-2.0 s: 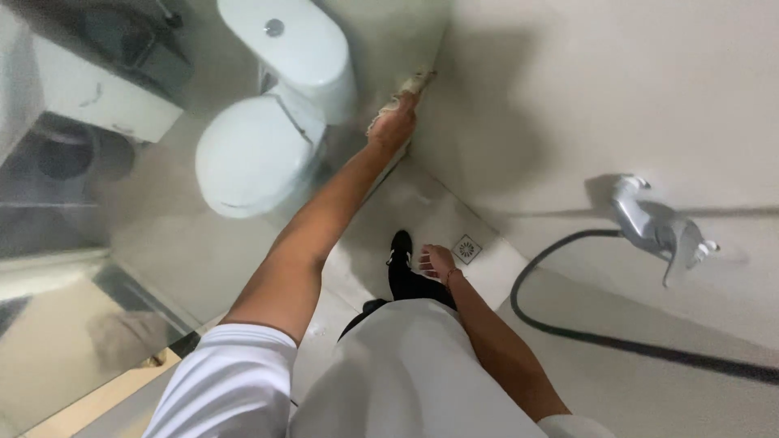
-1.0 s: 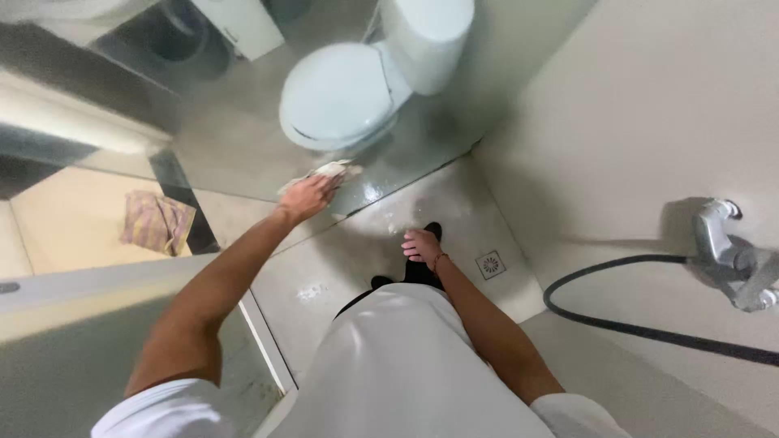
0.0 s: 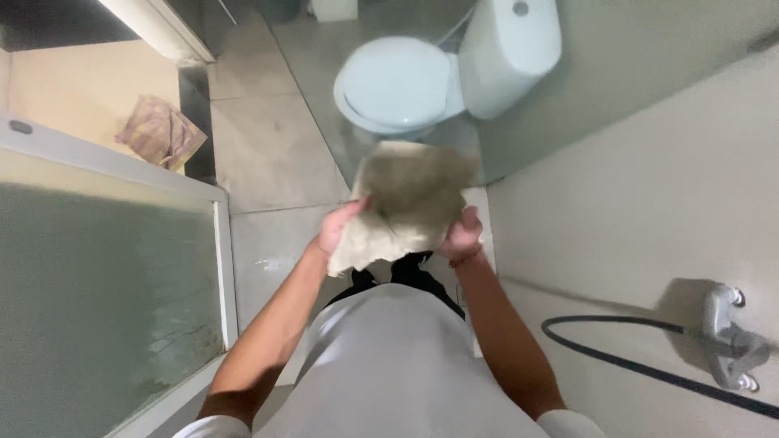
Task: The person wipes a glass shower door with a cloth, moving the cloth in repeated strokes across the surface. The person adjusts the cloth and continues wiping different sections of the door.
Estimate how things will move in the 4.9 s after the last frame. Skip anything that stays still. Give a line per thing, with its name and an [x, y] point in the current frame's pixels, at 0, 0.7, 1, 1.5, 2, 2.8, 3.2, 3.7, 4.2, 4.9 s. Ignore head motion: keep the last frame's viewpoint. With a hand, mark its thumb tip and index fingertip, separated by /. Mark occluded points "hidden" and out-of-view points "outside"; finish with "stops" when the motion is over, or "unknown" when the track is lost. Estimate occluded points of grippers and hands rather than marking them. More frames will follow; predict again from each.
beige cleaning cloth: [405, 203] [471, 147] outside outside [368, 119] [394, 67] [394, 54] [395, 37] [411, 134] outside
left hand: [356, 198]/[380, 204] [341, 162]/[348, 165] [326, 177]/[335, 177] [312, 203]/[323, 202] [322, 217]/[327, 213] [352, 232]/[358, 230] [359, 234]/[366, 229] [380, 233]/[384, 230] [380, 225]/[384, 222] [391, 222]/[396, 219]
right hand: [471, 206]/[435, 189] [538, 147]/[516, 128] outside [276, 41]/outside [352, 147]/[336, 130] [386, 103]/[354, 85] unknown

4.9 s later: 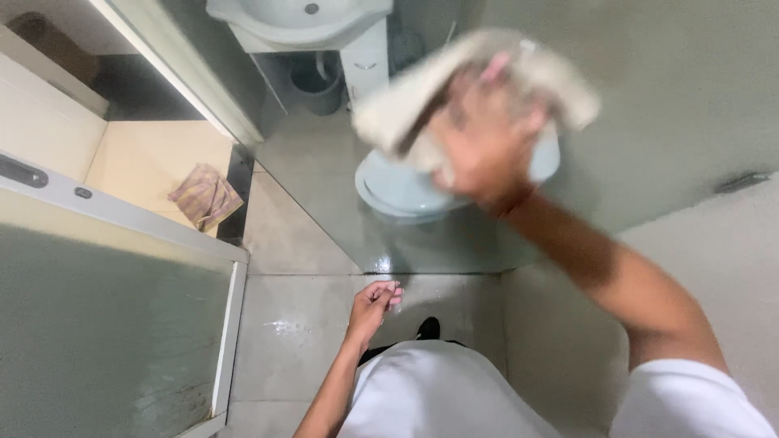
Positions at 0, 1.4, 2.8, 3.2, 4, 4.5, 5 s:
beige cleaning cloth: [472, 92] [448, 234] [504, 35] [477, 189] [596, 161] outside [689, 164]
left hand: [391, 288]/[396, 285] [403, 305]/[411, 302] [413, 322]/[415, 312] [414, 329]/[415, 321] [452, 300]/[461, 296] [460, 298]/[467, 294] [446, 312]/[454, 310]
right hand: [425, 149]/[434, 103] [436, 247]/[433, 232] [515, 77]/[546, 10] [446, 206]/[482, 167] [589, 174]/[605, 168] outside [628, 170]/[679, 151]

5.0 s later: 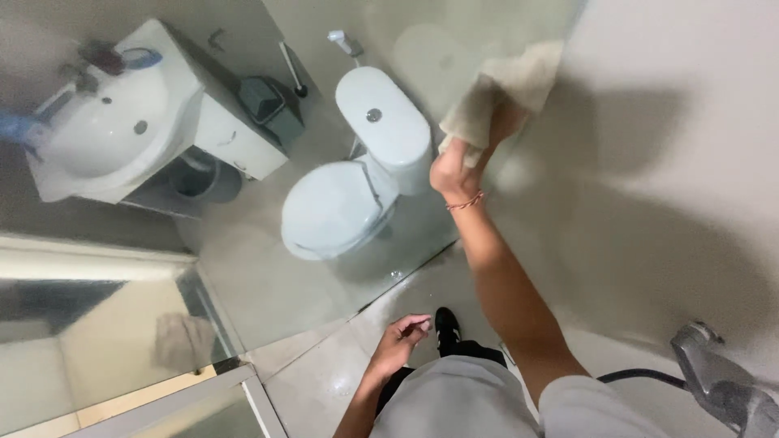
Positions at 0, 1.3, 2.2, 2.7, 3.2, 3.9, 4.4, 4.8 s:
beige cleaning cloth: [502, 95] [413, 50] [403, 244] [372, 172] [220, 143] [350, 271] [280, 245] [18, 241]
left hand: [424, 329]/[431, 320] [408, 336]/[415, 324] [408, 347]/[415, 336] [398, 352]/[405, 337] [397, 350]/[402, 337] [395, 350]/[402, 344] [377, 327]/[378, 317] [361, 347]/[365, 335]
right hand: [459, 132]/[487, 88] [223, 82]/outside [393, 266]/[387, 242] [337, 224]/[336, 187] [153, 227]/[66, 172] [364, 274]/[334, 289] [284, 300]/[255, 284] outside

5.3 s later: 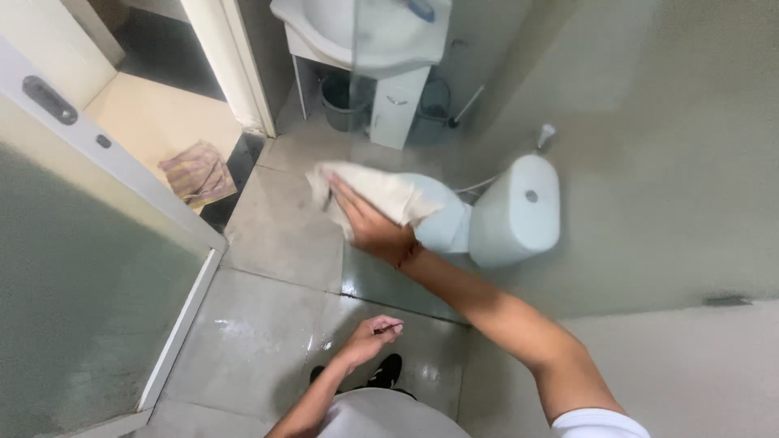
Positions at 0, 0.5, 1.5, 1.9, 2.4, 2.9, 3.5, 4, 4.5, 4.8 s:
beige cleaning cloth: [371, 195] [395, 221] [381, 228] [440, 87] [397, 204] [446, 190] [408, 168] [411, 257] [493, 169] [383, 215]
left hand: [397, 331]/[402, 326] [383, 323]/[388, 316] [372, 321]/[380, 315] [375, 326]/[380, 319] [380, 340]/[386, 337] [367, 339]/[374, 337] [382, 358]/[387, 356] [367, 348]/[370, 348] [376, 336]/[379, 334] [377, 351]/[379, 352]
right hand: [358, 205]/[334, 183] [387, 236]/[366, 212] [376, 255]/[362, 234] [383, 129]/[379, 88] [377, 212]/[371, 193] [415, 192]/[427, 180] [369, 171]/[377, 160] [398, 263]/[383, 250] [442, 164]/[450, 166] [369, 216]/[361, 209]

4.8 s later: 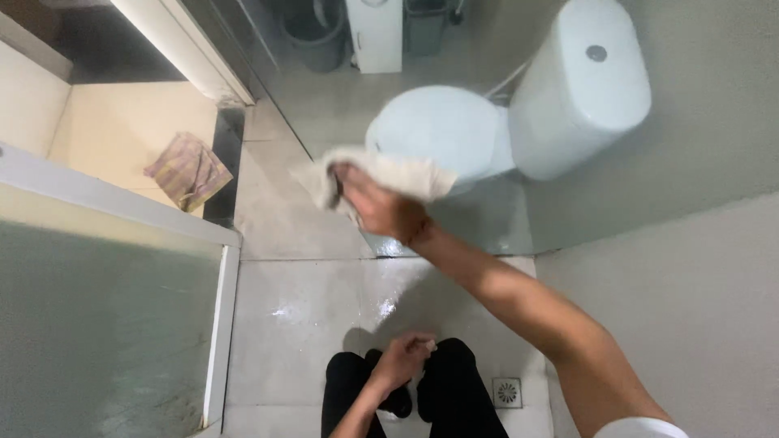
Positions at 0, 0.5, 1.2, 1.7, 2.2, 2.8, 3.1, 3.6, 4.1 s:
beige cleaning cloth: [375, 179] [429, 223] [474, 165] [478, 219] [619, 73] [492, 224] [672, 121] [615, 212] [766, 157]
left hand: [429, 347]/[432, 345] [419, 357]/[424, 352] [442, 357]/[446, 353] [432, 350]/[438, 347] [454, 304]/[457, 309] [439, 320]/[441, 326] [431, 328]/[433, 333] [433, 328]/[433, 335] [429, 331]/[431, 340]
right hand: [355, 187]/[340, 182] [433, 229]/[406, 226] [432, 172]/[436, 159] [481, 223]/[453, 225] [530, 147]/[568, 69] [485, 235]/[477, 224] [602, 137]/[634, 97] [612, 212]/[592, 202] [711, 142]/[742, 117]

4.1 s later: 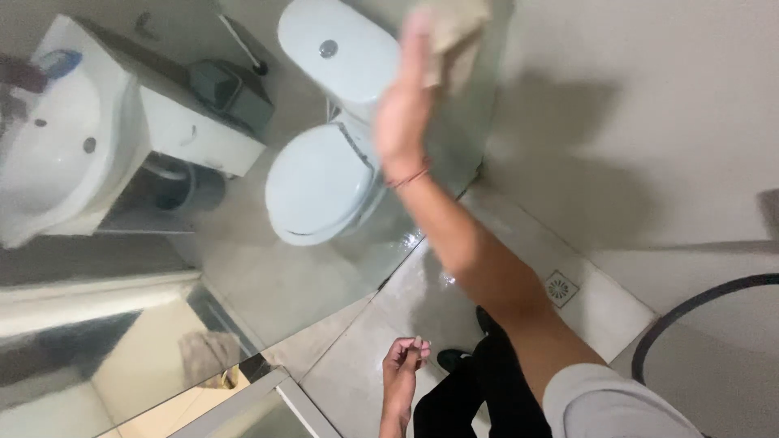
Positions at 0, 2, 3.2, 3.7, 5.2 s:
beige cleaning cloth: [450, 43] [347, 231] [364, 272] [310, 282] [354, 214]
left hand: [416, 343]/[425, 346] [422, 375]/[428, 375] [402, 385]/[409, 383] [388, 373]/[394, 370] [382, 366]/[388, 367]
right hand: [409, 68]/[404, 36] [362, 242]/[330, 248] [373, 279]/[366, 281] [327, 284]/[315, 282] [364, 233]/[337, 245]

